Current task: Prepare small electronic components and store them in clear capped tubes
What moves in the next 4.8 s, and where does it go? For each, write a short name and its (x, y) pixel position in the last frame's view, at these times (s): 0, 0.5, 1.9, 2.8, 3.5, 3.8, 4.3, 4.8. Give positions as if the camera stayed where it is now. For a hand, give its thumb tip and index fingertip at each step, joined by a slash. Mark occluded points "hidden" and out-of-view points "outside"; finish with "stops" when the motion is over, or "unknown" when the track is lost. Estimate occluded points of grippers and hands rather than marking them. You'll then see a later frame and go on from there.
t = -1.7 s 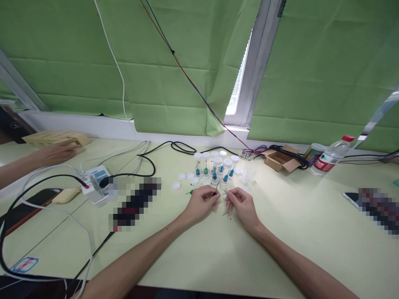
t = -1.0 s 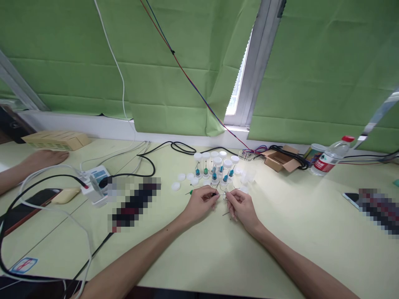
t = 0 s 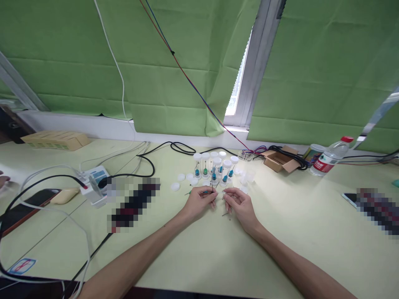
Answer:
right hand: (225, 195)/(225, 194) (226, 194)/(226, 197) (228, 191)/(228, 198) (227, 193)/(227, 192) (227, 192)/(228, 199) (226, 192)/(228, 203) stops

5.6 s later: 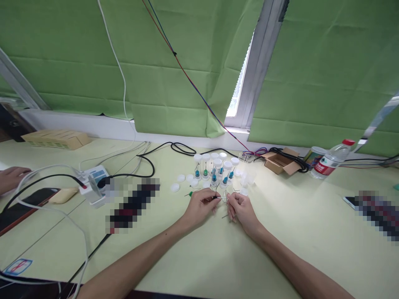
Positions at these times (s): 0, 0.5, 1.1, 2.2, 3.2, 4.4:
small black component with metal lead: (218, 197) (212, 190) (213, 191) (215, 199) stops
thin metal pin: (226, 198) (228, 198) (220, 204) stops
small black cap: hidden hidden (238, 196) (237, 200) (232, 198) (230, 199)
left hand: (221, 199)/(222, 202) (218, 192)/(216, 195) (217, 193)/(214, 190) (217, 193)/(216, 202) (216, 195)/(220, 201) (218, 200)/(221, 204)
right hand: (227, 193)/(231, 206) (230, 193)/(233, 204) (221, 209)/(225, 214) (231, 195)/(228, 197) (232, 199)/(230, 199) (233, 199)/(227, 201)

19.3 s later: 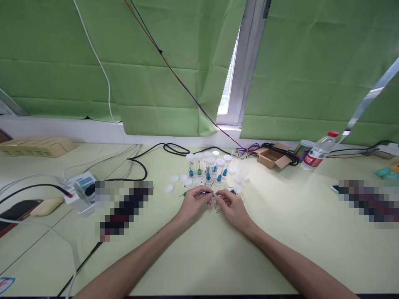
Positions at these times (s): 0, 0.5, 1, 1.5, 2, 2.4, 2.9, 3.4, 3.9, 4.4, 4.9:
right hand: (217, 197)/(215, 199) (217, 197)/(217, 203) (216, 199)/(217, 194) (218, 196)/(220, 207) (215, 201)/(217, 198) (216, 198)/(216, 205) (215, 200)/(215, 199) (215, 200)/(214, 198) (216, 197)/(217, 208) (214, 200)/(215, 200) (216, 198)/(214, 201)

